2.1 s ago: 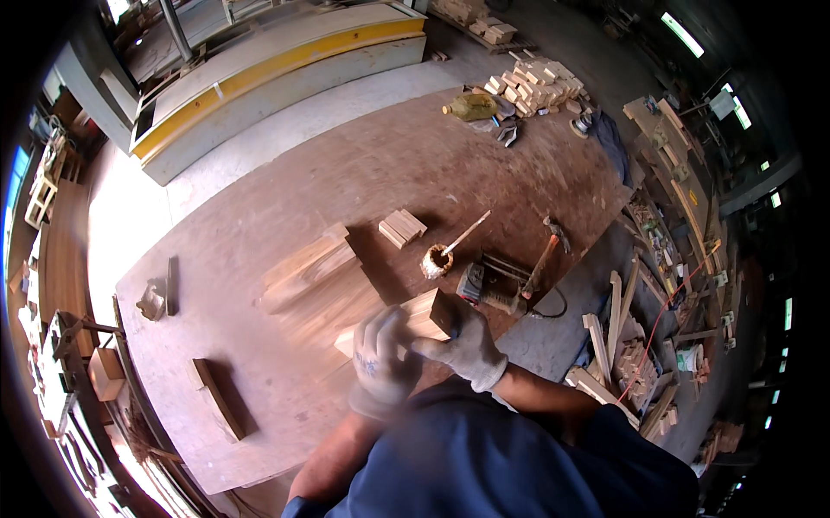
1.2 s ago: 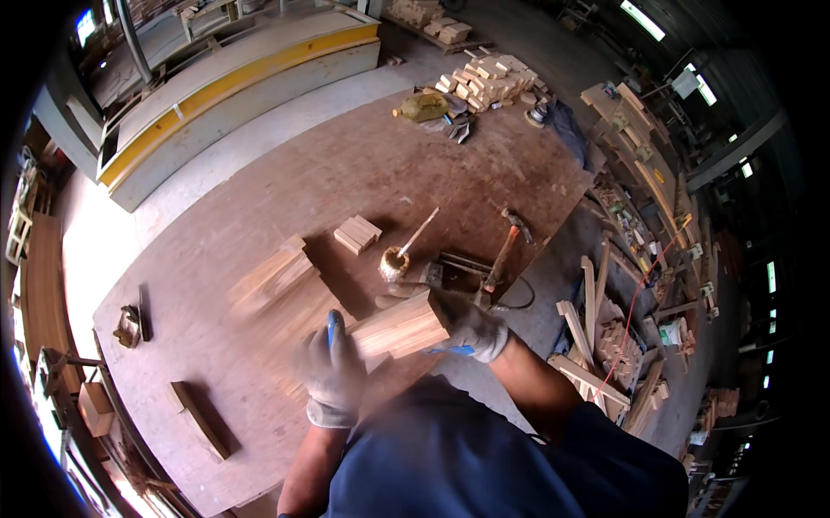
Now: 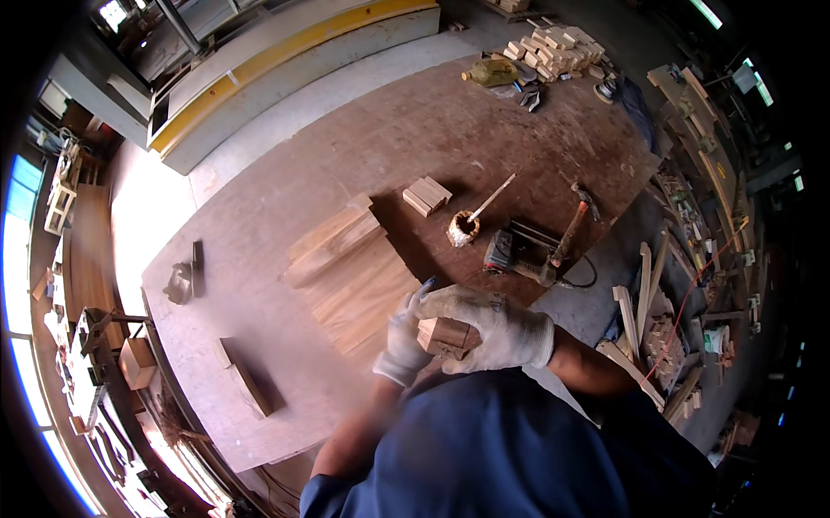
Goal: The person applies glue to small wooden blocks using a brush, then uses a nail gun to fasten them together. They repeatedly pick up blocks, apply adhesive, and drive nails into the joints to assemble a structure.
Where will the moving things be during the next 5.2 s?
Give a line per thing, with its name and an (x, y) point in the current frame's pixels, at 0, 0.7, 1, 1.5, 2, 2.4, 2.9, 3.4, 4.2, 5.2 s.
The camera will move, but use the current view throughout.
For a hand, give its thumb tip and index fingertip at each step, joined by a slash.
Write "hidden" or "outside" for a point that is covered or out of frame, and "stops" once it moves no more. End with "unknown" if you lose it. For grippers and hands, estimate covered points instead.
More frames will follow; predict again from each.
wooden piece with attached block: (444, 337) (439, 330) (437, 308) (456, 298) (457, 292) (449, 295) (455, 312) (454, 320) (455, 302) (439, 319)
left hand: (450, 331)/(436, 286) (443, 326)/(432, 289) (464, 350)/(469, 305) (444, 295)/(446, 272) (432, 284)/(447, 272) (430, 295)/(439, 281) (445, 316)/(450, 297) (440, 321)/(449, 303) (450, 353)/(439, 306) (431, 351)/(422, 296)
right hand: (447, 360)/(423, 312) (438, 355)/(425, 305) (440, 330)/(438, 268) (452, 287)/(468, 250) (448, 298)/(466, 256) (442, 318)/(455, 293) (446, 341)/(464, 313) (445, 346)/(462, 318) (464, 294)/(476, 287) (473, 325)/(454, 276)

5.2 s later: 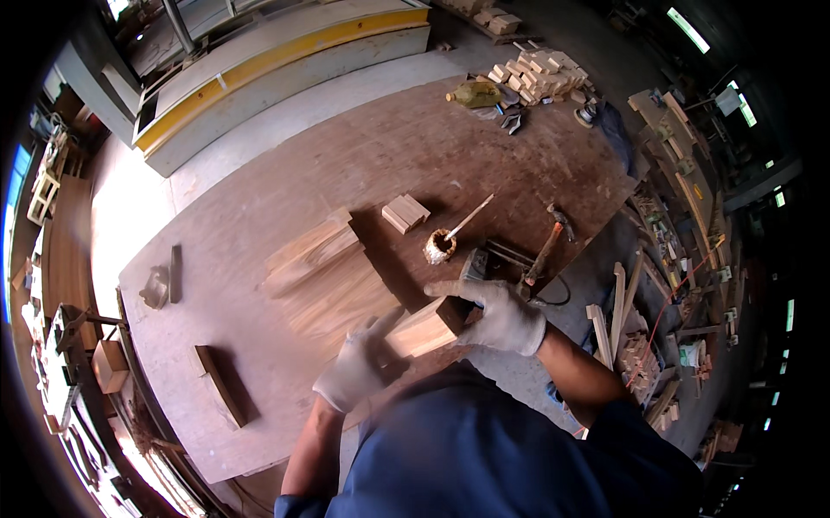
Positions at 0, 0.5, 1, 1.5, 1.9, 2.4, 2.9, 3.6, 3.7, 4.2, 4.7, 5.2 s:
wooden piece with attached block: (418, 332) (415, 308) (418, 306) (370, 312) (256, 358) (222, 378) (209, 353) (234, 355) stops
shaped wooden plank: (313, 260) (313, 260) (313, 260) (313, 260) (313, 260) (313, 260) (313, 260) (339, 266) (363, 292) (416, 330) stops
small wooden block: hidden hidden hidden hidden hidden hidden hidden hidden hidden (395, 219) (387, 222) (421, 295)
left hand: (407, 365)/(399, 310) (380, 330)/(375, 301) (387, 331)/(380, 300) (392, 342)/(386, 319) (291, 368)/(279, 373) (248, 389)/(205, 392) (234, 361)/(195, 354) (329, 289)/(326, 265) (347, 313)/(349, 286) (391, 259)/(376, 222) (390, 243)/(367, 215) (422, 315)/(407, 278)
right hand: (450, 339)/(432, 291) (440, 319)/(437, 293) (441, 310)/(439, 296) (437, 308)/(433, 307) (434, 326)/(432, 330) (424, 337)/(424, 339) (430, 351)/(430, 353) (457, 339)/(459, 336) (460, 339)/(462, 336) (458, 330)/(467, 330) (454, 330)/(463, 330) (479, 284)/(482, 287)

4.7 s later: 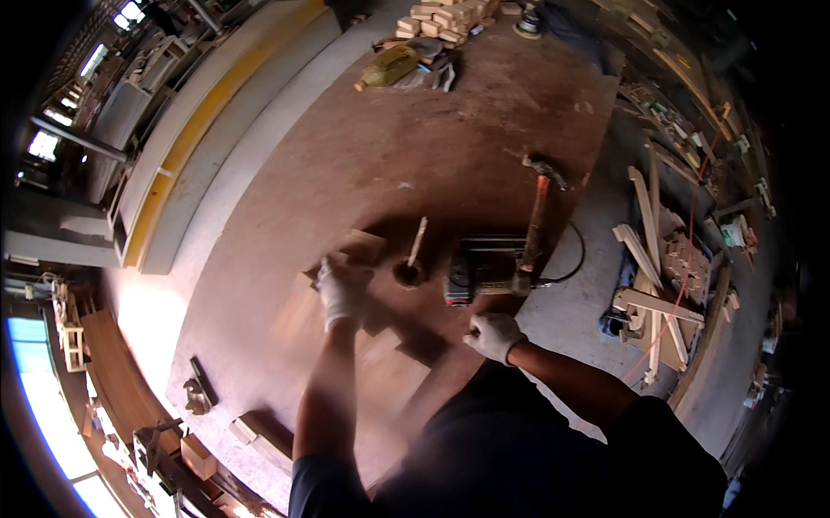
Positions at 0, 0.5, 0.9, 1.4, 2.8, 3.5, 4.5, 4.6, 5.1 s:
small wooden block: (354, 258) (400, 345) (412, 342) (414, 334) (393, 327) (390, 320) (398, 318) (399, 317) (398, 310)
glue brush: (418, 242) (418, 242) (418, 242) (418, 242) (446, 245) (461, 248) (453, 280) (454, 282) (452, 324)
pneumatic nail gun: (481, 272) (487, 247) (476, 242) stops
left hand: (368, 275)/(335, 256) (412, 361)/(385, 324) (436, 371)/(390, 321) (395, 341)/(414, 329) (373, 335)/(391, 320) (375, 330)/(386, 317) (399, 330)/(401, 310) (396, 329)/(400, 310) (384, 320)/(396, 307)
right hand: (466, 338)/(477, 333) (479, 276)/(484, 278) (438, 343)/(439, 349) (433, 339)/(425, 346) (441, 238)/(440, 244) (464, 231)/(461, 236) (477, 259)/(462, 259) (478, 261)/(464, 261) (468, 306)/(457, 307)

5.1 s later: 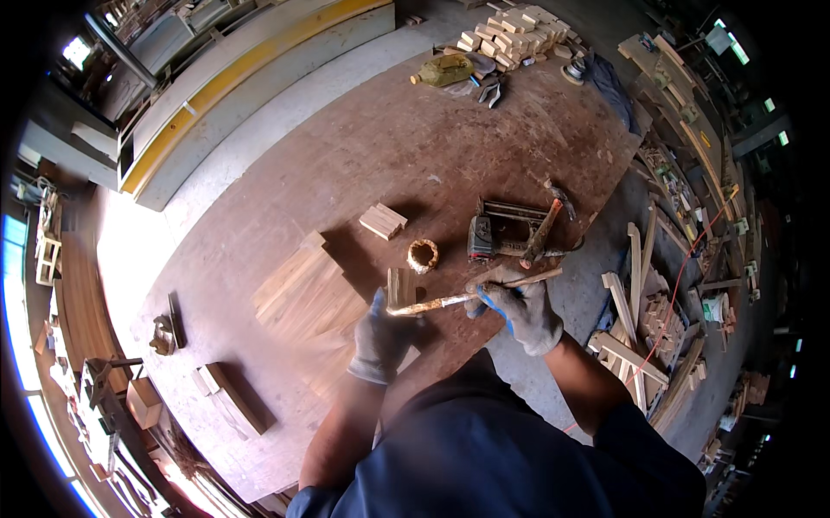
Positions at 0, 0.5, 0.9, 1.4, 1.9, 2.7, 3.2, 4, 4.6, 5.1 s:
small wooden block: (401, 290) (398, 293) (393, 294) (390, 295) (386, 291) (386, 287) (384, 284) (393, 290) (391, 298) (387, 297)
glue brush: (476, 294) (485, 268) (492, 259) (487, 269) (488, 301) (472, 318) (471, 315) (478, 274) (474, 281) (498, 261)
right hand: (485, 288)/(473, 288) (490, 267)/(479, 262) (502, 253)/(491, 251) (497, 265)/(486, 260) (494, 305)/(487, 302) (481, 322)/(470, 317) (486, 323)/(475, 320) (485, 286)/(472, 279) (486, 287)/(474, 277) (506, 269)/(496, 258)

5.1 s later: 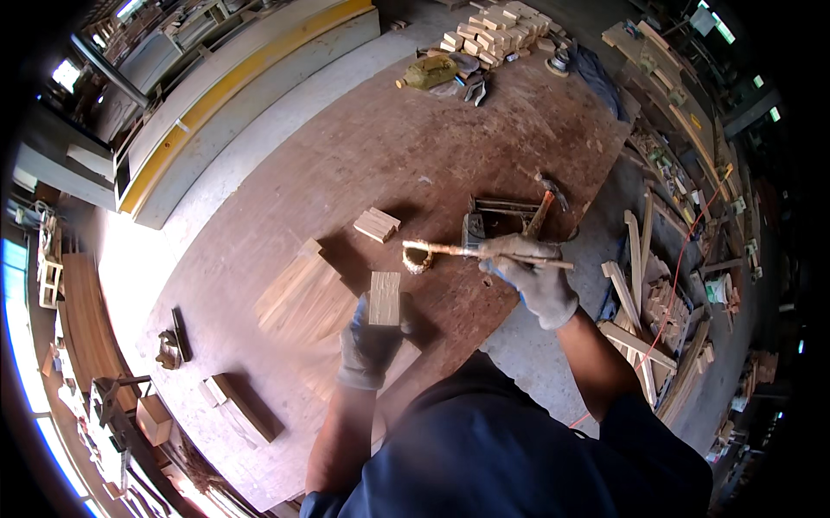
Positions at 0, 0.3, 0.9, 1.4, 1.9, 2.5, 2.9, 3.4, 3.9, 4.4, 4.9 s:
shaped wooden plank: (401, 360) (401, 360) (357, 331) (355, 332) (346, 336) (358, 335) (364, 338) (356, 352) (372, 348) (353, 348) (356, 351)
small wooden block: (384, 298) (355, 307) (386, 314) (385, 316) (374, 327) (387, 337) (391, 344) (402, 345) (399, 349) (401, 339) (401, 349)
glue brush: (488, 254) (474, 232) (443, 230) stops
pneumatic nail gun: (495, 227) (495, 227) (495, 227) (495, 227) (495, 227) (501, 227) (483, 255) (481, 331) (465, 328) (474, 321) (480, 328)
left hand: (393, 305)/(393, 291) (348, 314)/(353, 296) (379, 333)/(382, 303) (379, 335)/(380, 305) (378, 335)/(375, 308) (387, 347)/(389, 328) (386, 353)/(389, 333) (401, 350)/(406, 338) (394, 357)/(407, 347) (396, 348)/(407, 348) (405, 362)/(415, 343)
right hand: (497, 262)/(487, 252) (468, 230)/(464, 231) (454, 305)/(455, 293) (458, 315)/(458, 303) (492, 273)/(494, 283) (485, 226)/(487, 217) (478, 266)/(478, 251) (481, 343)/(482, 334) (475, 335)/(474, 332) (477, 337)/(479, 335) (479, 340)/(483, 332)

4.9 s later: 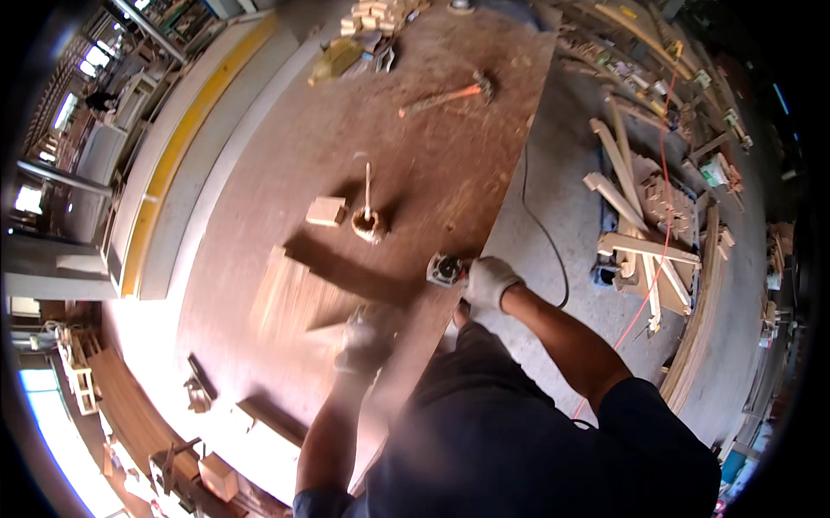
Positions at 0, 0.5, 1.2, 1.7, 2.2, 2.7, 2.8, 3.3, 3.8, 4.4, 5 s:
pneumatic nail gun: (454, 272) (451, 276) (448, 287) (461, 299) (444, 313) (446, 314) (445, 314) (446, 314) (446, 313) (446, 312) (460, 305)
right hand: (463, 285)/(467, 277) (462, 292)/(464, 280) (461, 296)/(463, 284) (468, 317)/(462, 303) (454, 332)/(448, 311) (465, 324)/(449, 309) (464, 324)/(448, 309) (464, 322)/(449, 308) (463, 321)/(451, 309) (463, 323)/(451, 308) (472, 319)/(464, 302)

